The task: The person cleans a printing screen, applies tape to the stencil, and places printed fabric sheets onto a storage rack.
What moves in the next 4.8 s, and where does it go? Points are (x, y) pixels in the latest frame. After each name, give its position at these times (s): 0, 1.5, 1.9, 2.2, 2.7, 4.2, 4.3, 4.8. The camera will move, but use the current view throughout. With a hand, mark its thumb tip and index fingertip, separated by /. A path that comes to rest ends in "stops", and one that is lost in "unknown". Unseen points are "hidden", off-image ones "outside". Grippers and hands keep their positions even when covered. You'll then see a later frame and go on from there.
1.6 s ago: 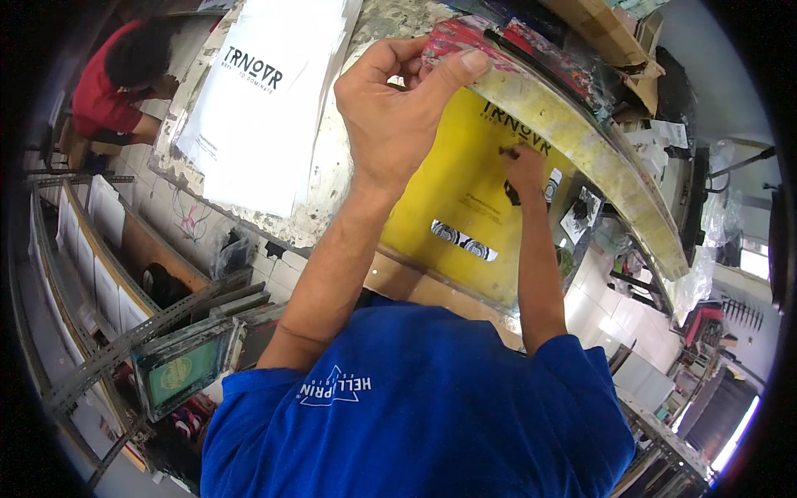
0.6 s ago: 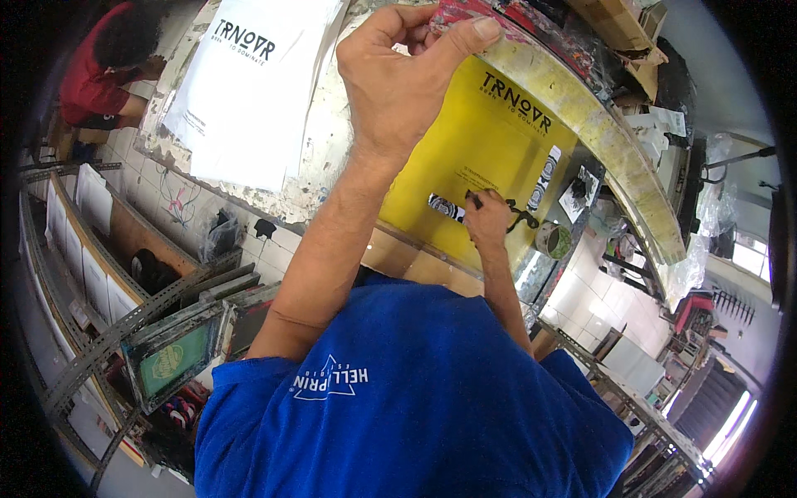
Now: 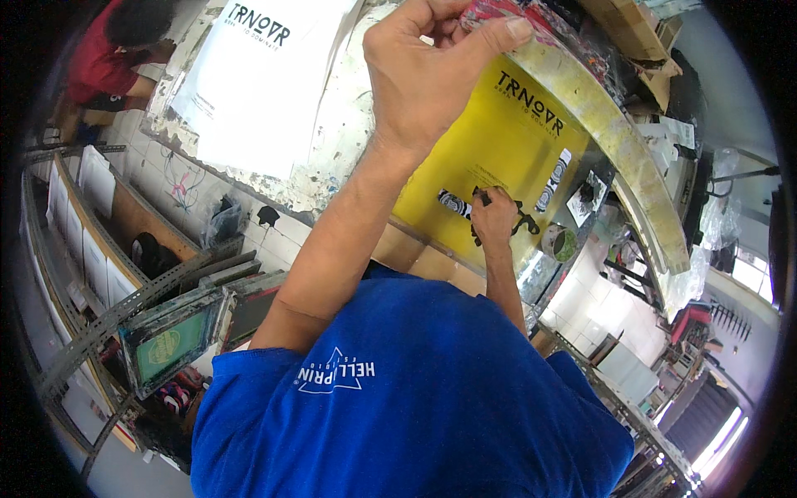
black cleaning rag: (486, 199) (491, 197) (489, 195) (487, 201) (486, 195) (525, 129) (516, 131) (537, 133)
right hand: (481, 197)/(483, 194) (485, 194)/(489, 195) (485, 194)/(487, 193) (481, 197)/(485, 196) (480, 193)/(484, 194) (525, 130)/(531, 124) (520, 134)/(526, 128) (534, 132)/(538, 128)

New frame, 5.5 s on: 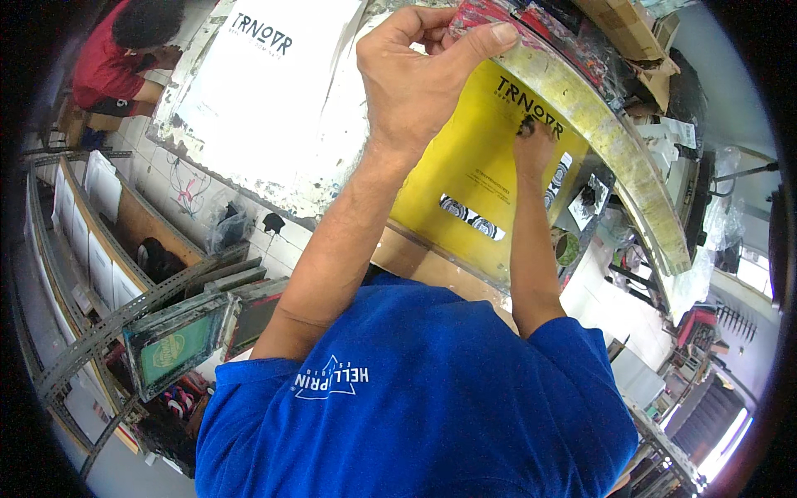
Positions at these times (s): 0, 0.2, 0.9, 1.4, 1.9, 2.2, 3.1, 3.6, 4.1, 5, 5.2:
black cleaning rag: (527, 127) (502, 126) (478, 201) (493, 210) (484, 198) (521, 158) (503, 123) (485, 130) (522, 128) (486, 211) (477, 197)
left hand: (503, 24)/(485, 24) (506, 22)/(484, 20) (497, 34)/(472, 32) (491, 38)/(469, 36) (493, 35)/(473, 33) (496, 34)/(467, 30) (498, 43)/(462, 33) (498, 42)/(463, 33) (490, 46)/(457, 38) (482, 44)/(454, 39) (483, 41)/(453, 36)
right hand: (524, 128)/(528, 125) (503, 130)/(509, 125) (479, 204)/(482, 199) (489, 211)/(494, 207) (481, 203)/(487, 199) (518, 159)/(525, 156) (503, 127)/(509, 122) (489, 133)/(494, 124) (522, 125)/(531, 116) (481, 214)/(486, 207) (477, 206)/(481, 201)

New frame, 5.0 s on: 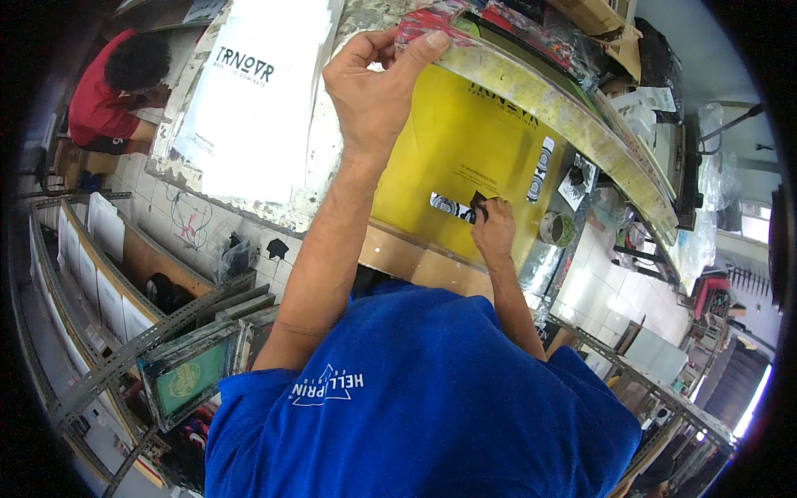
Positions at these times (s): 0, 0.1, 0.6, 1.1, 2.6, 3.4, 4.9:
screen printing frame with green mesh: (548, 85) (551, 82) (547, 86) (542, 97) (488, 149) stops
black cleaning rag: (479, 205) (469, 192) (550, 232) (538, 243) (547, 276) hidden (548, 279)
left hand: (438, 39)/(415, 41) (439, 37)/(414, 38) (427, 35)/(404, 41) (413, 52)/(395, 54) (324, 252)/(308, 236) (360, 358)/(354, 360) (325, 335)/(322, 308)
right hand: (475, 208)/(479, 202) (471, 201)/(474, 196) (547, 238)/(556, 231) (540, 248)/(544, 240) (552, 277)/(571, 269) (430, 274)/(433, 271) (371, 306)/(363, 299)

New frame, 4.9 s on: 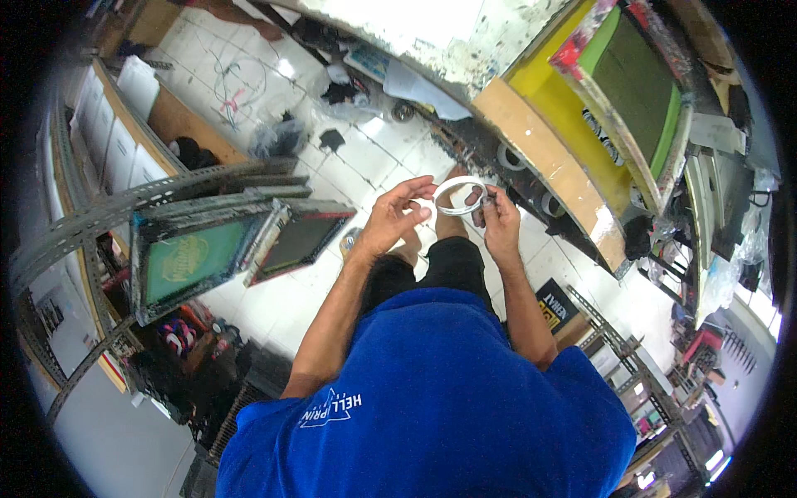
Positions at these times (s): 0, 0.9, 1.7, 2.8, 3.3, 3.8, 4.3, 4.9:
screen printing frame with green mesh: (629, 93) (629, 93) (629, 93) (629, 93) (629, 93) (653, 84) (704, 79) (720, 75)
white tape roll: (461, 195) (551, 147) (546, 172) (520, 143) (488, 55) (521, 49) outside outside
small piece of white tape: hidden hidden hidden hidden (608, 154) (645, 172) (632, 144) (604, 139)
left hand: (429, 214)/(429, 183) (549, 183)/(534, 193) (545, 186)/(537, 166) (535, 173)/(545, 172) (518, 54)/(506, 37) (548, 54)/(515, 19) outside unknown
right hand: (486, 198)/(478, 187) (562, 196)/(567, 179) (571, 183)/(574, 178) (563, 186)/(571, 179) (616, 171)/(607, 159) (645, 201)/(644, 178) (619, 165)/(631, 146) (599, 155)/(603, 138)

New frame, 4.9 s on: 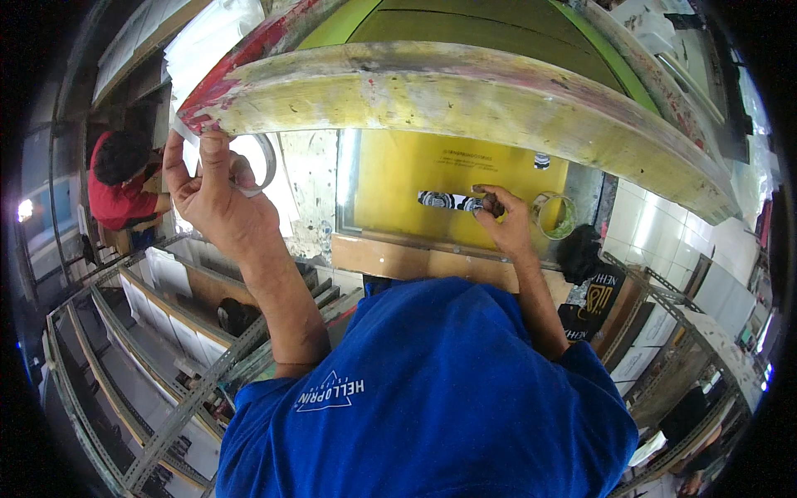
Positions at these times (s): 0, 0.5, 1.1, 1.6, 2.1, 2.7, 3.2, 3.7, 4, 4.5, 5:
screen printing frame with green mesh: (455, 56) (434, 59) (429, 60) (434, 68) (460, 99) (471, 116) (436, 132) stops
white tape roll: (249, 162) (250, 165) (253, 165) (261, 174) (291, 185) (334, 210) (313, 211) (328, 250) (328, 249) (326, 247) (317, 238)
small piece of white tape: (478, 189) (467, 183) (468, 183) (471, 179) (471, 174) hidden hidden hidden hidden hidden hidden
left hand: (209, 131)/(183, 126) (212, 136)/(187, 128) (232, 134)/(189, 131) (244, 137)/(206, 135) (282, 159)/(243, 147) (352, 198)/(324, 181) (320, 208)/(309, 190) (335, 252)/(335, 228) (334, 242)/(334, 225) (336, 236)/(332, 230) (347, 240)/(346, 233)
right hand: (479, 212)/(477, 189) (474, 200)/(467, 184) (471, 190)/(472, 182) (471, 179)/(483, 180) (469, 173)/(489, 171) (481, 251)/(484, 236) (448, 232)/(443, 214) (356, 235)/(351, 222) (355, 241)/(353, 231) (363, 228)/(356, 213) (368, 227)/(365, 220)

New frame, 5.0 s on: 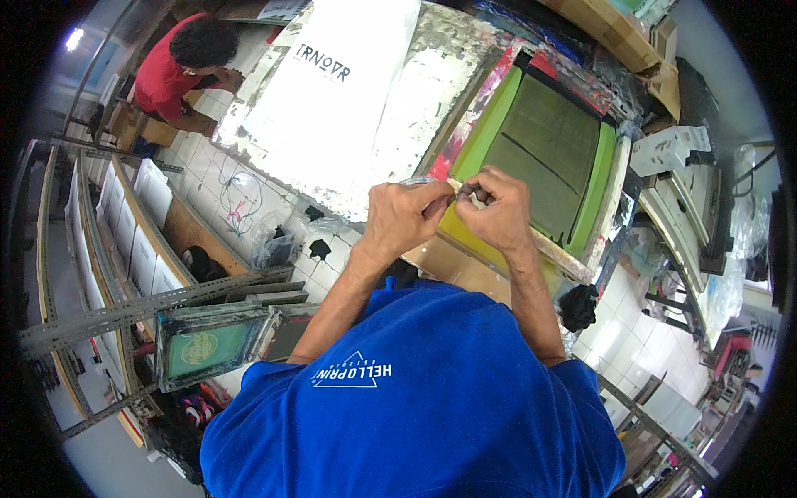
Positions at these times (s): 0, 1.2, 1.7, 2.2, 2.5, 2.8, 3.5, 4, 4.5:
screen printing frame with green mesh: (540, 149) (532, 164) (548, 140) (564, 127) (582, 98) (617, 92) (604, 81) (597, 80) (602, 76)
white tape roll: (417, 184) (352, 277) (449, 259) hidden hidden hidden hidden hidden hidden
left hand: (443, 197)/(448, 190) (364, 282)/(363, 275) (444, 254)/(444, 245) (429, 315)/(431, 310) (491, 117)/(448, 50) (525, 53)/(513, 46) (501, 25)/(489, 22) (497, 27)/(482, 22) (512, 36)/(486, 22)
right hand: (467, 194)/(469, 188) (532, 245)/(557, 214) (593, 215)/(617, 192) (611, 216)/(657, 199) (628, 174)/(685, 167) (588, 196)/(632, 190) (522, 175)/(535, 157) (539, 164)/(555, 149) (532, 159)/(549, 143)

